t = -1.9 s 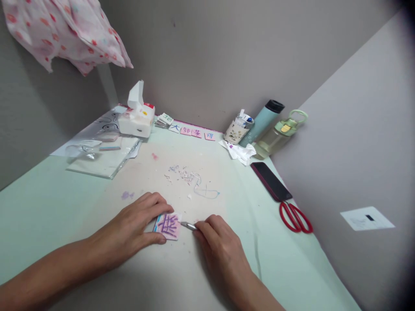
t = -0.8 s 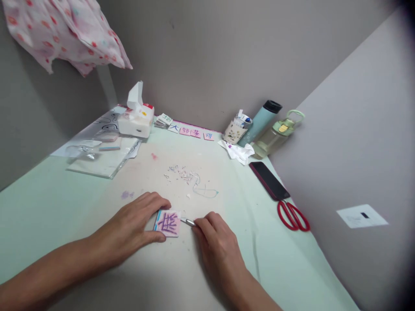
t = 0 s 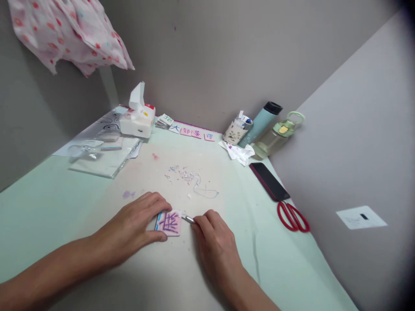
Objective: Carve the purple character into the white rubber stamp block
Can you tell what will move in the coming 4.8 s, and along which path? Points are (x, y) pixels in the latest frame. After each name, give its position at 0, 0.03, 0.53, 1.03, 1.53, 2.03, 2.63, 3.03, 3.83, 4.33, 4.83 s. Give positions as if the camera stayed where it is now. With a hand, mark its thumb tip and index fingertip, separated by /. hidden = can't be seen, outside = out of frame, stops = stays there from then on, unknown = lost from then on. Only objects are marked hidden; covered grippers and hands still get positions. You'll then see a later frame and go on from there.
small rubber stamp block with purple character: (169, 223) (169, 223) (168, 226) (170, 234) (170, 234) (171, 232) (172, 231) (173, 230) (175, 228) (177, 240) (173, 227)
silver craft knife: (190, 220) (190, 220) (189, 212) (196, 220) (196, 229) (194, 229) (193, 228) (192, 225) (190, 223) (198, 211) (205, 212)
left hand: (163, 229)/(170, 215) (163, 229)/(170, 216) (158, 234)/(160, 221) (160, 239)/(166, 228) (160, 238)/(166, 229) (163, 239)/(165, 230) (162, 238)/(164, 230) (164, 239)/(162, 232) (167, 237)/(161, 233) (167, 244)/(167, 239) (166, 239)/(182, 218)
right hand: (200, 222)/(193, 228) (200, 222)/(194, 228) (201, 216)/(196, 225) (204, 222)/(198, 226) (205, 229)/(201, 237) (204, 230)/(199, 240) (205, 231)/(198, 239) (202, 228)/(197, 237) (208, 233)/(195, 241) (208, 213)/(203, 219) (213, 216)/(205, 216)

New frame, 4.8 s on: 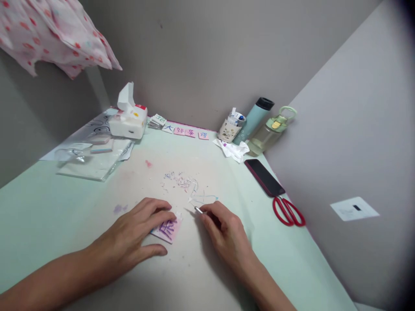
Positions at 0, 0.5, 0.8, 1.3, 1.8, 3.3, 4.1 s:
small rubber stamp block with purple character: (167, 227) (168, 223) (166, 216) (164, 215) stops
silver craft knife: (198, 211) (194, 213) (196, 214) (186, 226) (178, 229) (179, 223) (183, 223)
left hand: (160, 240)/(175, 218) (156, 225)/(169, 198) (154, 227)/(172, 200) (158, 223)/(166, 197) (160, 228)/(166, 205) stops
right hand: (206, 214)/(199, 215) (199, 219)/(193, 218) (197, 220)/(193, 219) (197, 236)/(182, 227) (197, 244)/(179, 229) (205, 234)/(189, 239) (194, 218)/(187, 233)

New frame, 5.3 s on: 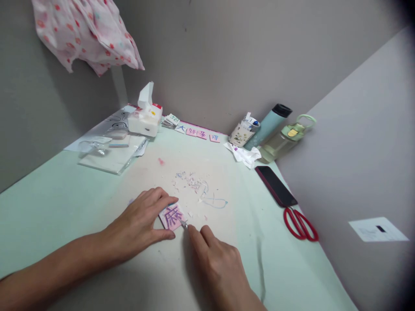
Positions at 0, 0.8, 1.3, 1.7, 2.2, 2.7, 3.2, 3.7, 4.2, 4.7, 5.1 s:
silver craft knife: (185, 225) (193, 223) (195, 230) (193, 231) (193, 232) (196, 233) (205, 226) (219, 217) (207, 229) (197, 241) (206, 234)
left hand: (169, 228)/(178, 204) (169, 226)/(181, 203) (169, 227)/(180, 204) (170, 227)/(180, 203) (168, 227)/(179, 204) (169, 227)/(179, 204) (169, 225)/(181, 205) (171, 224)/(187, 206) (169, 227)/(182, 204) stops
right hand: (207, 245)/(188, 228) (215, 229)/(197, 224) (214, 230)/(203, 241) (217, 241)/(201, 250) (204, 231)/(198, 241) (208, 230)/(204, 239) (219, 225)/(210, 227) (226, 220)/(219, 222) (216, 238)/(204, 229) (206, 250)/(193, 242) (215, 239)/(203, 232)

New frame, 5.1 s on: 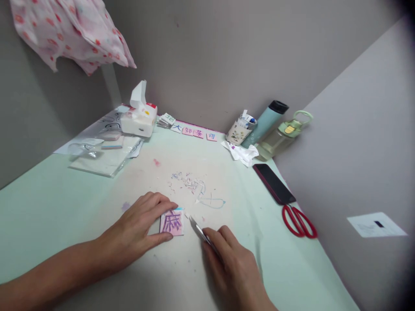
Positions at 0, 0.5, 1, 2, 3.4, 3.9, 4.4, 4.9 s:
silver craft knife: (204, 236) (193, 242) (191, 242) (192, 242) (198, 236) (198, 238) (201, 234) (193, 252)
right hand: (212, 241)/(200, 233) (206, 253)/(194, 245) (204, 249)/(194, 251) (207, 249)/(196, 255) (212, 245)/(202, 234) (213, 248)/(202, 239) (217, 250)/(205, 234) (206, 274)/(196, 250)

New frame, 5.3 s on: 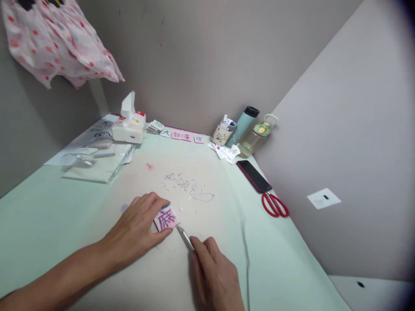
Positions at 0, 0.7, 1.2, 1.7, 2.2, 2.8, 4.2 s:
silver craft knife: (188, 240) (184, 231) (184, 230) (184, 230) (188, 225) stops
right hand: (200, 254)/(191, 237) (203, 254)/(189, 230) (201, 256)/(188, 229) (202, 251)/(188, 229) (207, 241)/(191, 223) (203, 222)/(196, 221) (203, 224)/(196, 227)

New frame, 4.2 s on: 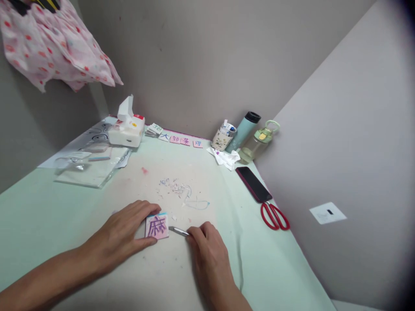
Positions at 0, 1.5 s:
silver craft knife: (182, 232) (195, 241)
right hand: (196, 235)/(188, 238) (246, 160)/(250, 157)

